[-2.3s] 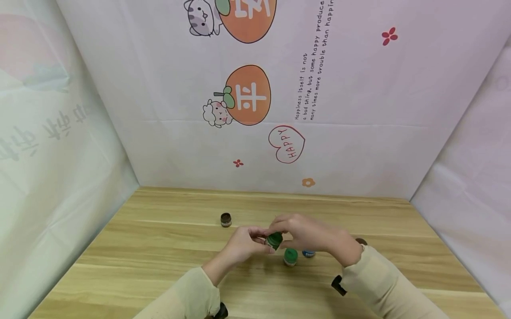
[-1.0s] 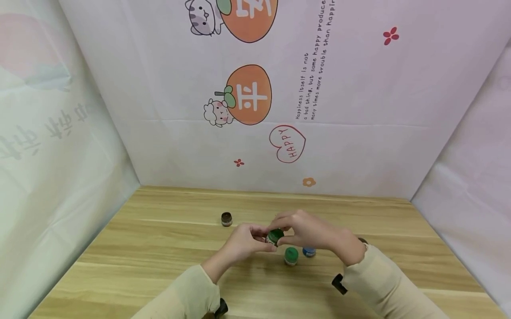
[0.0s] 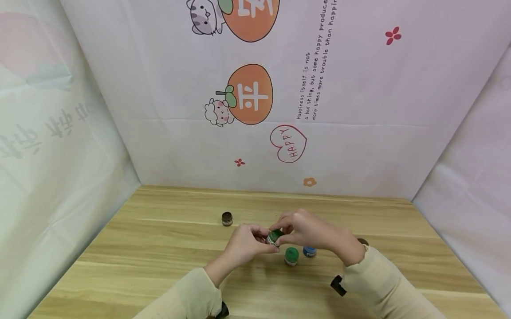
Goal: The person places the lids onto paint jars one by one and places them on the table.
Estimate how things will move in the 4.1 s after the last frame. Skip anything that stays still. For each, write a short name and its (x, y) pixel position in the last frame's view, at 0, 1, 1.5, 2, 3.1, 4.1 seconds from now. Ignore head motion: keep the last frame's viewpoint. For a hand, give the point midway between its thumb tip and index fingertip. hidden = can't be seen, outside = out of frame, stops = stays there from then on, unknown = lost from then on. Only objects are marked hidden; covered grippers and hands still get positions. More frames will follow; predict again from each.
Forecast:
dark green paint jar: (273, 240) (269, 237) (266, 233) (270, 229) (287, 237) (289, 240)
dark green lid: (276, 235) (272, 231) (269, 228) (273, 223) (290, 230) (290, 234)
left hand: (281, 244) (277, 241) (273, 235) (266, 224) (230, 208) (233, 221)
right hand: (277, 240) (275, 233) (272, 229) (277, 223) (291, 233) (292, 237)

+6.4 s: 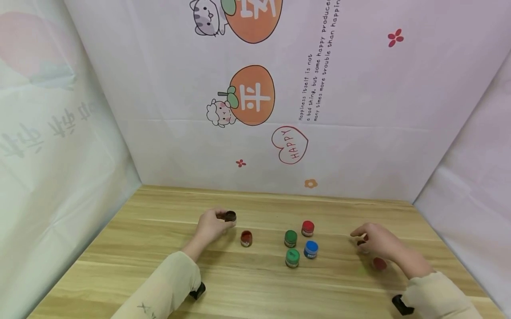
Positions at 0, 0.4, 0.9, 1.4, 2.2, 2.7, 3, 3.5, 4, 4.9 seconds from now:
dark brown paint jar: (230, 218) (227, 220) (228, 221) (235, 223) (249, 226) (259, 229) (264, 231) (270, 234) (272, 236) (276, 236)
dark brown lid: (362, 243) (363, 244) (362, 241) (352, 235) (326, 225) (305, 223) (294, 225) (280, 227) (276, 231) (278, 231)
left hand: (237, 220) (234, 221) (235, 222) (242, 224) (255, 229) (265, 230) (270, 233) (278, 235) (281, 238) (283, 239)
right hand: (360, 243) (364, 245) (362, 244) (353, 238) (324, 230) (304, 226) (294, 228) (281, 231) (277, 235) (277, 235)

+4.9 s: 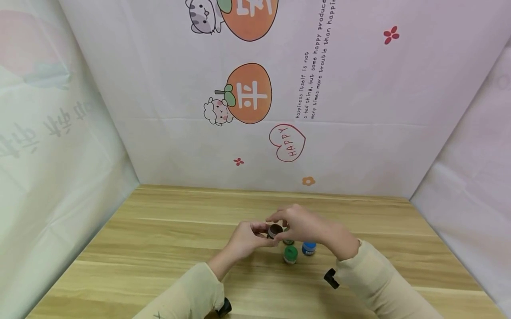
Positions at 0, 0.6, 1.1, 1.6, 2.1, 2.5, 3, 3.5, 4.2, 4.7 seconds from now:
dark brown paint jar: (274, 234) (276, 238) (276, 238) (277, 238) (276, 240) stops
dark brown lid: (275, 229) (278, 232) (279, 232) (279, 232) (279, 235) (282, 232) (283, 235) (282, 236) stops
left hand: (281, 236) (283, 240) stops
right hand: (275, 233) (280, 238) (281, 236) (279, 236) (280, 239) (280, 239) (284, 238) (282, 239) (281, 242) (278, 239)

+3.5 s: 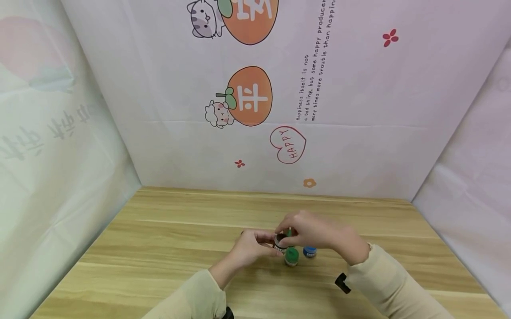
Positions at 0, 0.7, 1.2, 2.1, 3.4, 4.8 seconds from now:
left hand: (288, 246) (286, 245) (284, 245) (284, 245) (284, 247) (270, 231)

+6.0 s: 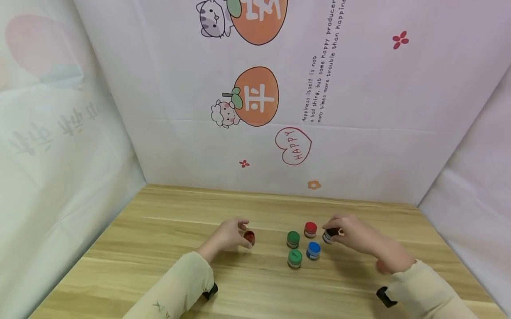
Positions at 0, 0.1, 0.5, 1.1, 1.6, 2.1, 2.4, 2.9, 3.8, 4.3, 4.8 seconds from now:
reddish-brown paint jar: (249, 237) (249, 237) (249, 238) (249, 238) (248, 235) (249, 234) (250, 234) (252, 235) (256, 238) (262, 240) (266, 239)
reddish-brown lid: (381, 267) (381, 267) (381, 267) (381, 267) (381, 267) (381, 267) (381, 267) (383, 264) (373, 253) (356, 239) (329, 228)
left hand: (256, 235) (255, 236) (254, 241) (254, 242) (255, 239) (255, 239) (257, 237) (259, 239) (263, 243) (267, 243) (273, 243)
right hand: (331, 235) (333, 237) (335, 241) (334, 244) (339, 244) (359, 250) (373, 258) (384, 266) (373, 257) (355, 245) (327, 234)

